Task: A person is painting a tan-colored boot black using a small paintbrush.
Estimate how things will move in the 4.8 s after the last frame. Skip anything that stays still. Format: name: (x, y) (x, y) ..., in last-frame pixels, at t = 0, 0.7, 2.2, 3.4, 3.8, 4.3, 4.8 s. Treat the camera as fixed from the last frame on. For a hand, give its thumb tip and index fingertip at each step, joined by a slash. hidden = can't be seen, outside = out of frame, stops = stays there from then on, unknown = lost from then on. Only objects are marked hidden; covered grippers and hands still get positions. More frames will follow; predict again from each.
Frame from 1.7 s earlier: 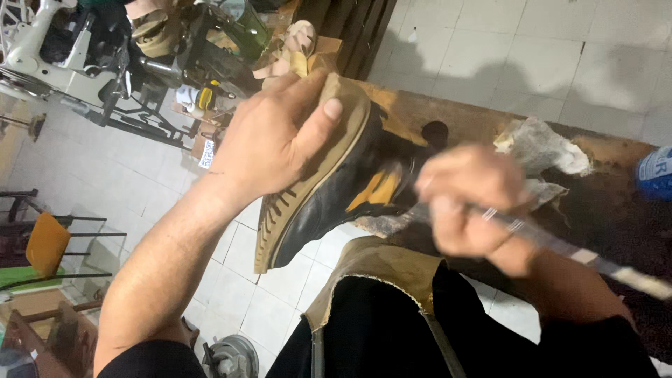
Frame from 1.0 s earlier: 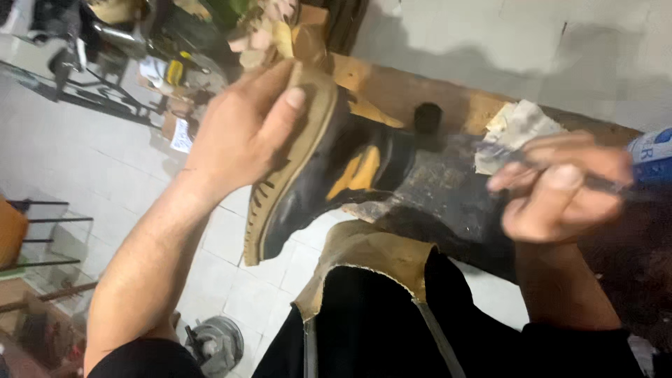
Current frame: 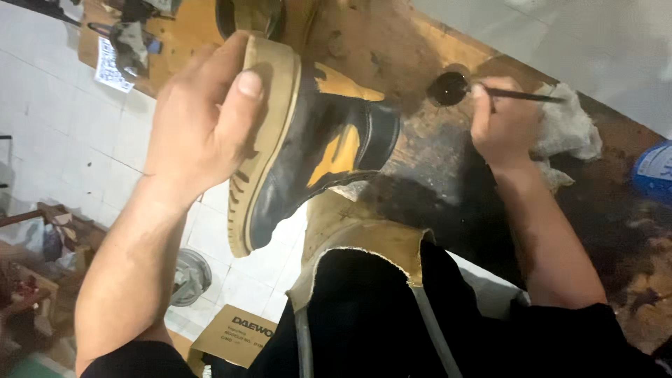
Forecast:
left hand: (250, 78)/(252, 88) (293, 63)/(286, 74) (328, 79)/(299, 101) (339, 88)/(312, 100) (347, 84)/(317, 98) (357, 81)/(324, 99) (363, 77)/(331, 91)
right hand: (482, 91)/(480, 90) (556, 137)/(552, 127) (429, 244)/(429, 233) (435, 227)/(429, 220) (440, 226)/(445, 223) (421, 245)/(426, 244) (408, 258)/(415, 250)

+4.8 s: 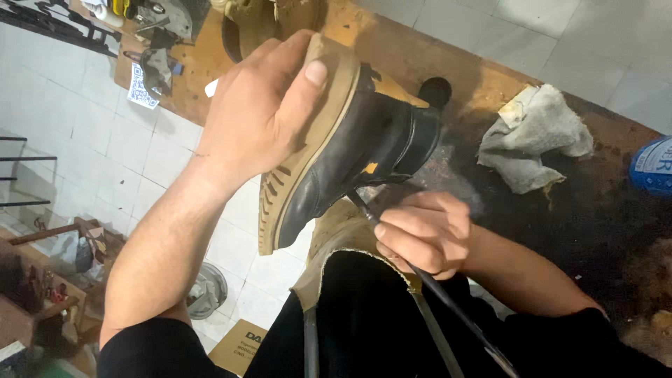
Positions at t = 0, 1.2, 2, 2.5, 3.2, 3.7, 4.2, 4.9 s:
left hand: (319, 64)/(305, 83) (314, 66)/(302, 86) (317, 61)/(309, 82) (276, 72)/(283, 56) (230, 85)/(256, 75) (240, 71)/(268, 88) (268, 62)/(270, 92) (279, 63)/(277, 93)
right hand: (385, 239)/(390, 230) (424, 183)/(419, 189) (378, 240)/(384, 238) (506, 168)/(501, 171) (457, 88)/(458, 89) (474, 89)/(473, 96) (422, 195)/(425, 182) (397, 205)/(391, 192)

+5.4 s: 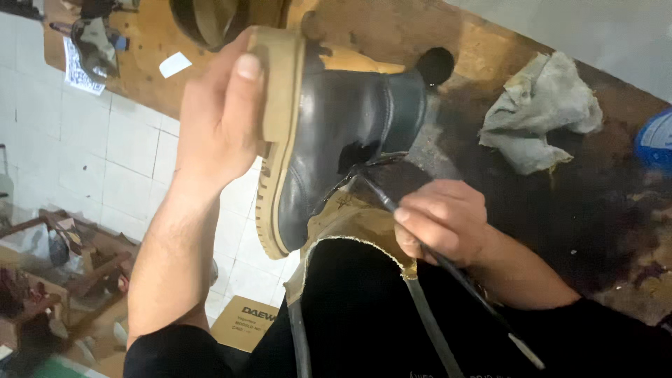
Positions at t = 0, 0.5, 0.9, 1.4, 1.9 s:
left hand: (248, 59)/(263, 44) (244, 57)/(264, 97) (237, 58)/(236, 107) (221, 56)/(252, 103) (218, 54)/(248, 101)
right hand: (406, 218)/(405, 213) (441, 214)/(448, 207) (444, 220)/(451, 213) (435, 221)/(444, 214) (448, 219)/(450, 209)

